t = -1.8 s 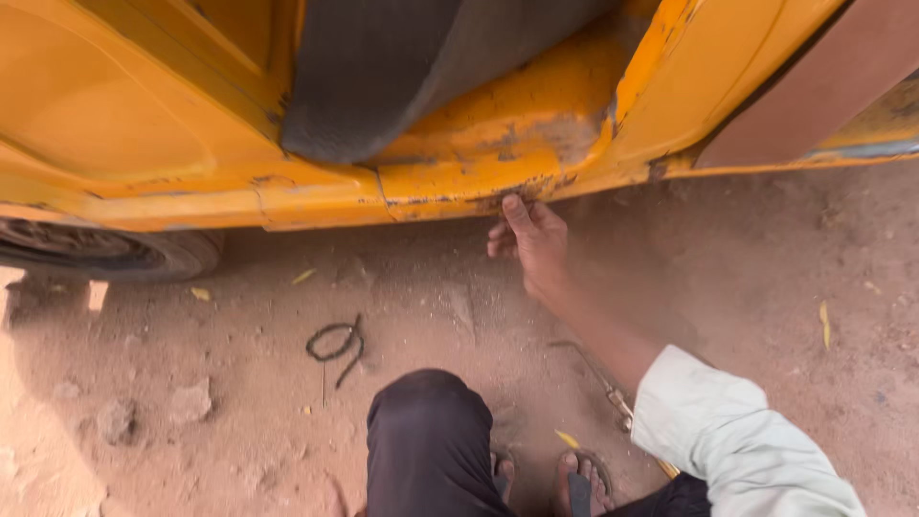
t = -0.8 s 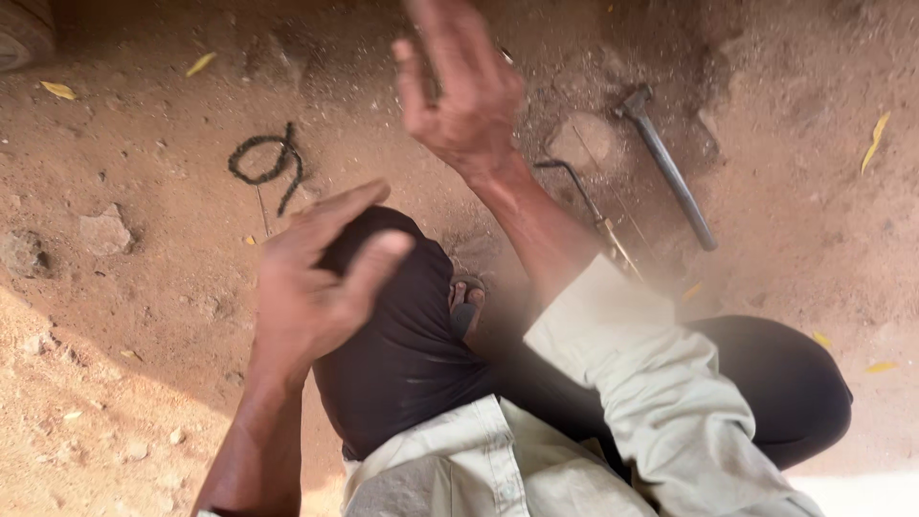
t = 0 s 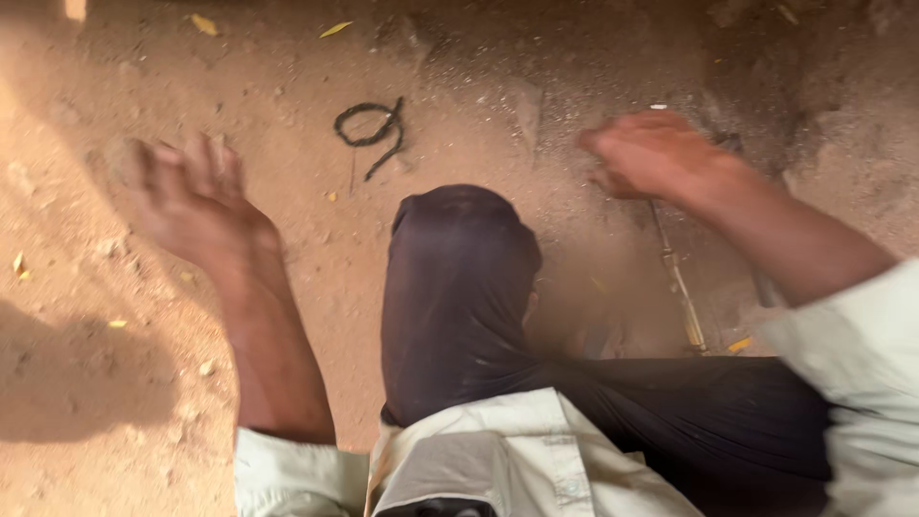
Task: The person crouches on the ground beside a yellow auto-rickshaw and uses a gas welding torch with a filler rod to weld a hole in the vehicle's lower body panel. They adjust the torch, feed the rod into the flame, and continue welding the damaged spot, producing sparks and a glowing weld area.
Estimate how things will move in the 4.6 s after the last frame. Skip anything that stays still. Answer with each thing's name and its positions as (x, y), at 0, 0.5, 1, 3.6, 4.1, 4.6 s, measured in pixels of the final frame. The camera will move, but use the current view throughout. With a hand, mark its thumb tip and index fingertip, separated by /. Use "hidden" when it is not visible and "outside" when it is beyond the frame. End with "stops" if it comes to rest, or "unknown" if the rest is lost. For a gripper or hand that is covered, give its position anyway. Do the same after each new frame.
right hand: (592, 178)/(583, 147) (621, 231)/(613, 207) (623, 224)/(614, 183) outside outside outside

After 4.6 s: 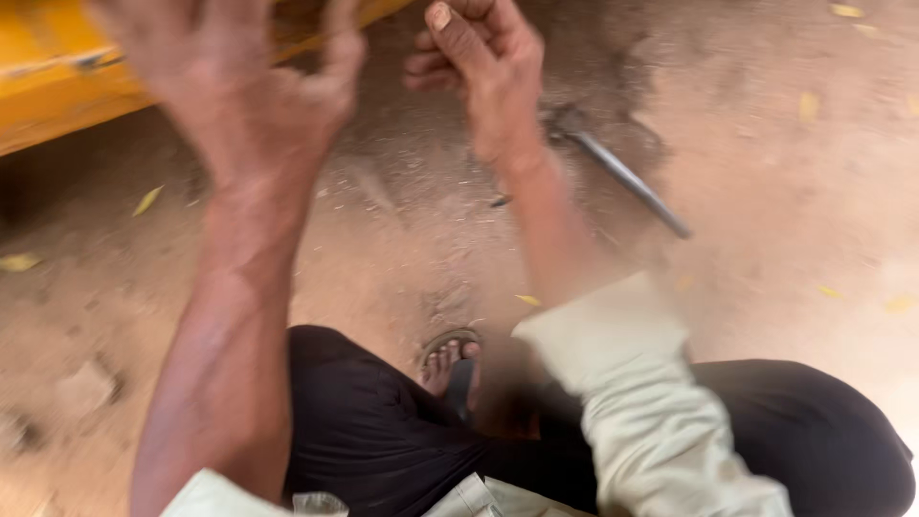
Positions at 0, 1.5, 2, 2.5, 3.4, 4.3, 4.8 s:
thin copper filler rod: hidden (498, 200) (507, 181) (532, 154) (566, 219) (529, 163) (547, 237)
right hand: (441, 17)/(445, 24) (502, 220)/(473, 191) (519, 198)/(488, 173) (549, 168)/(510, 129) (522, 185)/(503, 139) (502, 187)/(501, 111) (615, 98)/(574, 113)

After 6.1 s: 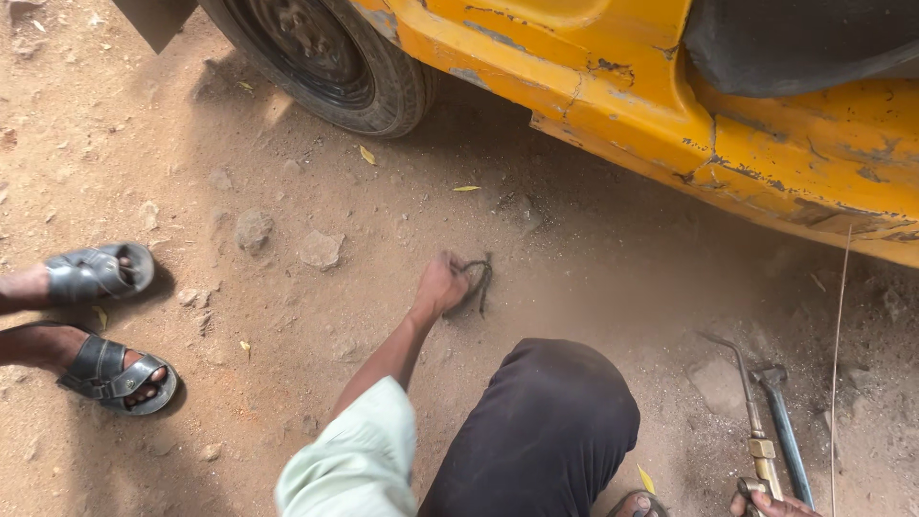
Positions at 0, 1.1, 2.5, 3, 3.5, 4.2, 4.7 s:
brass gas welding torch: (761, 448) (645, 350) (684, 352) (851, 412) (854, 415) (864, 383) (857, 379)
thin copper filler rod: (834, 395) (834, 395) (834, 395) (831, 461) (794, 435) (806, 449) (799, 445)
short black rope: (478, 274) (549, 338) (653, 358) stops
left hand: (471, 262)/(470, 268) (480, 307)/(465, 306) (455, 318)/(445, 312) (789, 453)/(761, 409) (785, 396)/(789, 397) (799, 408)/(816, 403) (798, 403)/(814, 399)
right hand: (726, 466)/(703, 483) (631, 381)/(640, 401) (668, 384)/(659, 385) (801, 445)/(779, 434) (806, 424)/(775, 420) (813, 406)/(777, 418) (808, 403)/(768, 397)

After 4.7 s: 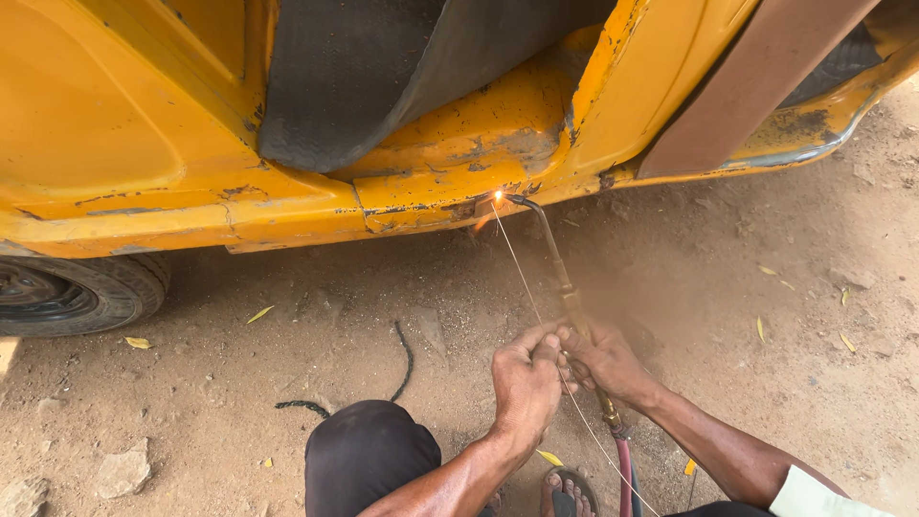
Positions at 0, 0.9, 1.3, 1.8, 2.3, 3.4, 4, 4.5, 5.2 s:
thin copper filler rod: (561, 371) (558, 367) (558, 368) (545, 351) (545, 346) (547, 344) stops

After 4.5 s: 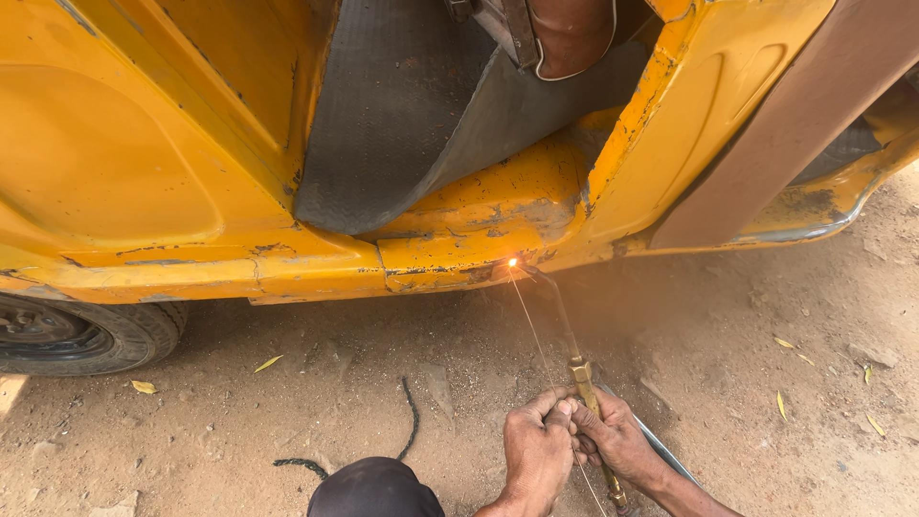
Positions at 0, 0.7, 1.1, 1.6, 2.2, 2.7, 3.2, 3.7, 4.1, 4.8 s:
brass gas welding torch: (580, 371) (583, 370) (583, 369) (671, 383) (681, 407) (623, 379) (576, 369) (573, 373) (571, 371) (571, 366)
thin copper filler rod: (563, 412) (565, 412) (563, 410) (575, 446) (563, 463) (395, 415) (394, 356) (380, 366) (375, 369) (362, 370)
left hand: (566, 403)/(579, 393) (567, 403)/(582, 392) (563, 403)/(579, 392) (569, 418)/(573, 416) (554, 423)/(566, 398) (445, 357)/(447, 338) (427, 343)/(420, 332) (421, 340)/(416, 332) (422, 336)/(415, 329) (424, 331)/(417, 323)
right hand: (574, 405)/(558, 407) (573, 404)/(558, 402) (574, 404)/(557, 400) (654, 434)/(640, 421) (666, 446)/(647, 440) (613, 447)/(618, 450) (574, 404)/(553, 414) (572, 409)/(553, 419) (568, 403)/(549, 414) (569, 399)/(551, 411)

